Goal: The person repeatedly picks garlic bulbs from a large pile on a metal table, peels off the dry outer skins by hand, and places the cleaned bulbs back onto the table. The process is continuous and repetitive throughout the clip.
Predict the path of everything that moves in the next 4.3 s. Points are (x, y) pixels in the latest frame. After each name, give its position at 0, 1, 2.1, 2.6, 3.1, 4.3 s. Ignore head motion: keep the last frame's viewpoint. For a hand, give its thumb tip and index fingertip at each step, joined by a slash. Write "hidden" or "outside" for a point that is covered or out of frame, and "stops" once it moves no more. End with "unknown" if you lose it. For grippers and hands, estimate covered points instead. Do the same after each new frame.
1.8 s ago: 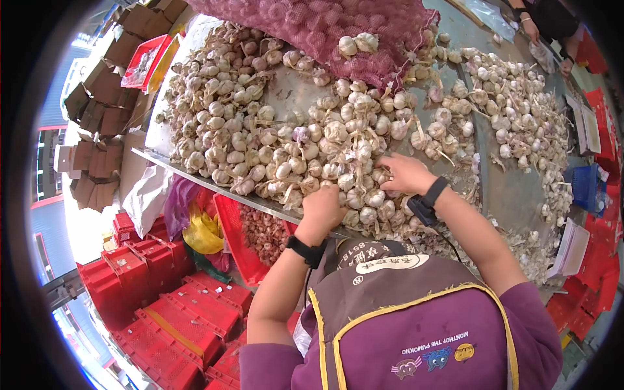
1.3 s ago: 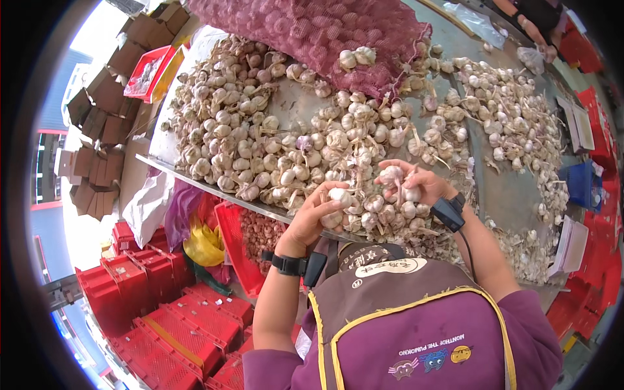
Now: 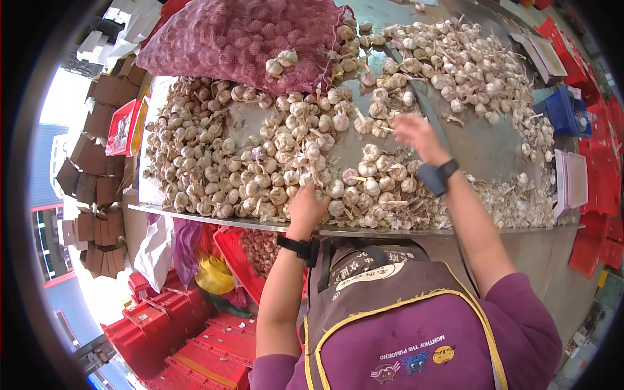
handful of garlic bulbs: hidden hidden (337, 162) (335, 175) (339, 178) (472, 63)
left hand: (326, 198)/(312, 190) (342, 194)/(332, 184) (343, 166)/(336, 153) (336, 181)/(334, 169) (343, 185)/(344, 184) (343, 197)/(335, 187)
right hand: (400, 125)/(397, 119) (371, 175)/(357, 171) (477, 73)/(460, 67) (374, 190)/(363, 182) (375, 190)/(362, 186) (488, 67)/(452, 56)

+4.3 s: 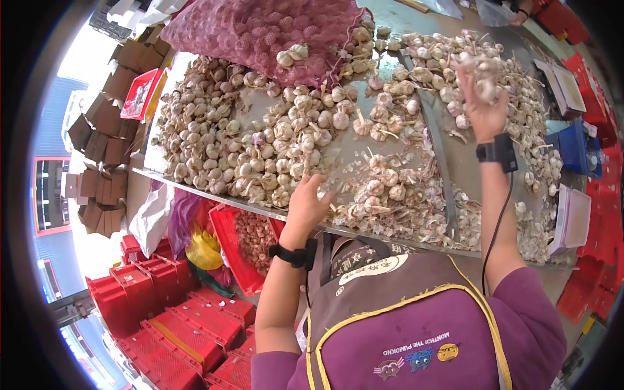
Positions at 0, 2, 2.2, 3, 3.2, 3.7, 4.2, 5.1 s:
handful of garlic bulbs: hidden (349, 195) (362, 187) hidden hidden hidden hidden hidden
handful of garlic bulbs: hidden hidden hidden hidden hidden (407, 170) (400, 156) (352, 156)
left hand: (330, 192)/(324, 181) (348, 184)/(366, 180) (367, 181)/(374, 169) (334, 184)/(328, 167) (289, 200)/(280, 193) (291, 200)/(282, 185) (260, 174)/(270, 172) (255, 164)/(248, 168)
right hand: (499, 87)/(464, 70) (400, 176)/(381, 175) (400, 166)/(376, 177) (505, 110)/(483, 98) (419, 158)/(418, 150) (406, 176)/(404, 163) (394, 133)/(386, 136) (352, 142)/(341, 149)

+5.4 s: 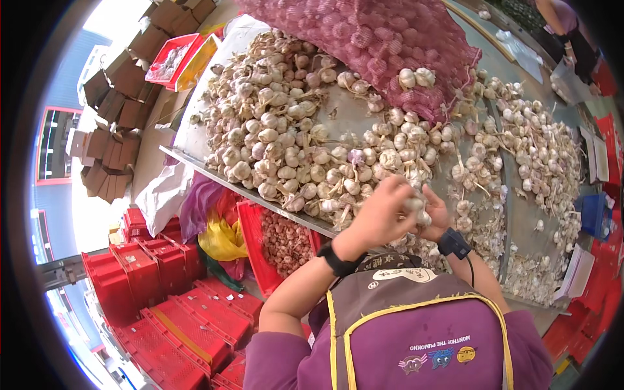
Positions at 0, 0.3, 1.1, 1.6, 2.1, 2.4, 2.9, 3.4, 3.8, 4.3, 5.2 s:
handful of garlic bulbs: (419, 212) (468, 175) hidden hidden hidden hidden hidden hidden hidden hidden hidden
purple-tinged garlic bulb: (356, 156) (356, 156) (357, 163) (388, 169) (378, 181) (373, 188) (461, 184) hidden hidden hidden hidden
handful of garlic bulbs: hidden hidden (321, 156) (323, 150) (301, 177) (305, 180) (464, 167) hidden hidden hidden hidden
handful of garlic bulbs: hidden hidden hidden hidden hidden hidden hidden (338, 152) (335, 163) (307, 154) (310, 207)
handful of garlic bulbs: hidden hidden hidden hidden hidden hidden hidden (379, 149) (381, 154) (389, 169) (374, 180)
left hand: (411, 212)/(412, 195) (381, 192)/(378, 170) (324, 160)/(321, 166) (327, 156)/(322, 148) (286, 168)/(304, 153) (301, 173)/(299, 156) (397, 196)/(399, 172) (344, 173)/(344, 152) (339, 170)/(339, 153) (323, 169)/(321, 163) (305, 197)/(315, 175)
right hand: (429, 185)/(404, 193) (482, 160)/(461, 155) (366, 164)/(351, 162) (388, 175)/(384, 166) (347, 188)/(350, 170) (362, 167)/(347, 175) (473, 152)/(452, 148) (461, 124)/(454, 119) (385, 161)/(380, 149) (382, 158)/(374, 158) (371, 163)/(356, 177)

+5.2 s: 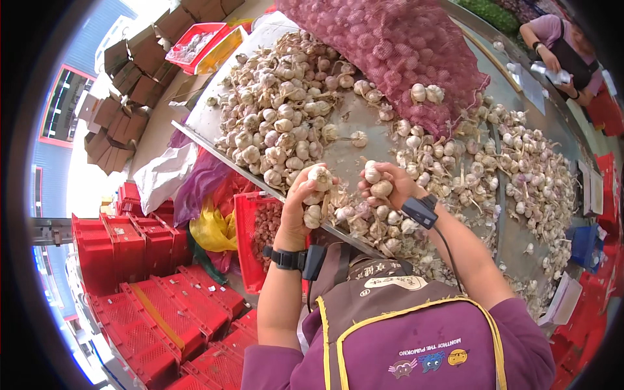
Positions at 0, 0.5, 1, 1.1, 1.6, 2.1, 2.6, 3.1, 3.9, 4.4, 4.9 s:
handful of garlic bulbs: (316, 193) (424, 193) hidden hidden hidden hidden hidden hidden hidden hidden hidden
handful of garlic bulbs: (377, 181) (428, 220) hidden hidden hidden hidden hidden hidden hidden hidden hidden
handful of garlic bulbs: hidden hidden hidden hidden (433, 158) (378, 180) (406, 178) (413, 211) (464, 185) hidden hidden
white garlic bulb: hidden hidden hidden hidden (331, 196) (345, 199) hidden hidden hidden hidden hidden
white garlic bulb: hidden hidden hidden hidden hidden hidden (311, 201) (327, 188) hidden hidden hidden
left hand: (313, 181)/(324, 165) (411, 217)/(417, 195) (340, 197)/(340, 189) (339, 202)/(340, 192) (331, 182)/(340, 181) (348, 209)/(339, 196) (303, 210)/(293, 198) (325, 191)/(323, 193) (379, 203)/(373, 181) (341, 212)/(341, 204) (365, 214)/(366, 204)
right hand: (377, 164)/(361, 176) (438, 181)/(416, 180) (521, 155)/(510, 145) (455, 155)/(452, 150) (444, 147)/(435, 148) (383, 187)/(376, 175) (406, 164)/(391, 161) (417, 196)/(395, 194) (487, 179)/(470, 162) (437, 178)/(433, 169) (393, 200)/(389, 188)

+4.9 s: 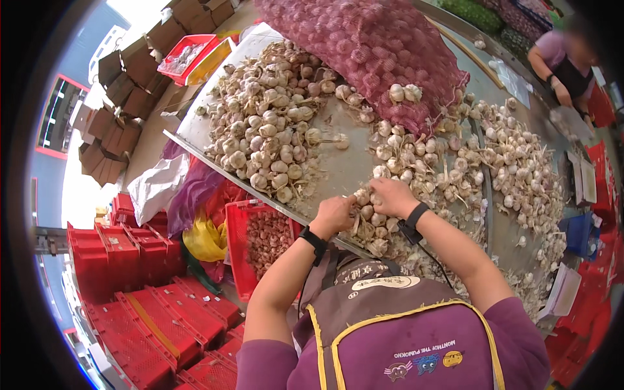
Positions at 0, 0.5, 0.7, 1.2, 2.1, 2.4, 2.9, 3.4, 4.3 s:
handful of garlic bulbs: (351, 209) (333, 204) (328, 207) (376, 216) hidden hidden hidden hidden hidden
white garlic bulb: (376, 199) (360, 196) (359, 195) hidden hidden hidden hidden hidden hidden
handful of garlic bulbs: hidden hidden hidden hidden (388, 207) (392, 201) (403, 215) (405, 212) hidden
white garlic bulb: hidden hidden hidden hidden hidden hidden (384, 203) (360, 203) hidden
left hand: (350, 215)/(351, 205) (325, 187)/(349, 198) (315, 187)/(347, 196) (381, 219)/(380, 197) (364, 207)/(365, 198) (381, 212)/(376, 215) (387, 207)/(383, 204) (366, 205)/(367, 195) (346, 228)/(348, 218)
right hand: (378, 200)/(373, 188) (358, 208)/(360, 189) (357, 204)/(362, 187) (382, 193)/(361, 203) (388, 210)/(384, 202) (391, 205)/(386, 197) (406, 226)/(405, 207) (404, 208)/(393, 210) (455, 202)/(451, 193)

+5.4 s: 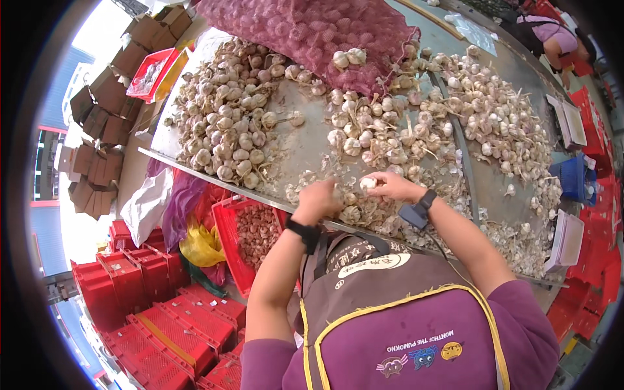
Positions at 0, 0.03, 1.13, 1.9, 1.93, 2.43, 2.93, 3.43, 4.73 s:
white garlic bulb: (369, 184) (370, 186) (497, 119) hidden hidden hidden hidden hidden hidden
handful of garlic bulbs: hidden hidden hidden (320, 141) (316, 138) (310, 136) (303, 133) (349, 154) hidden
handful of garlic bulbs: hidden hidden hidden (371, 154) (370, 158) (382, 122) (344, 124) (373, 171) hidden
left hand: (334, 200)/(332, 184) (332, 199)/(330, 182) (357, 164)/(359, 153) (328, 142)/(328, 140) (323, 133)/(323, 132) (344, 133)/(336, 123) (302, 127)/(312, 116) (353, 159)/(351, 127) (333, 156)/(338, 139)
right hand: (370, 194)/(361, 181) (372, 194)/(361, 182) (507, 124)/(484, 108) (374, 159)/(373, 148) (373, 165)/(371, 154) (372, 105)/(369, 110) (344, 132)/(343, 119) (367, 144)/(349, 150) (371, 135)/(363, 132)

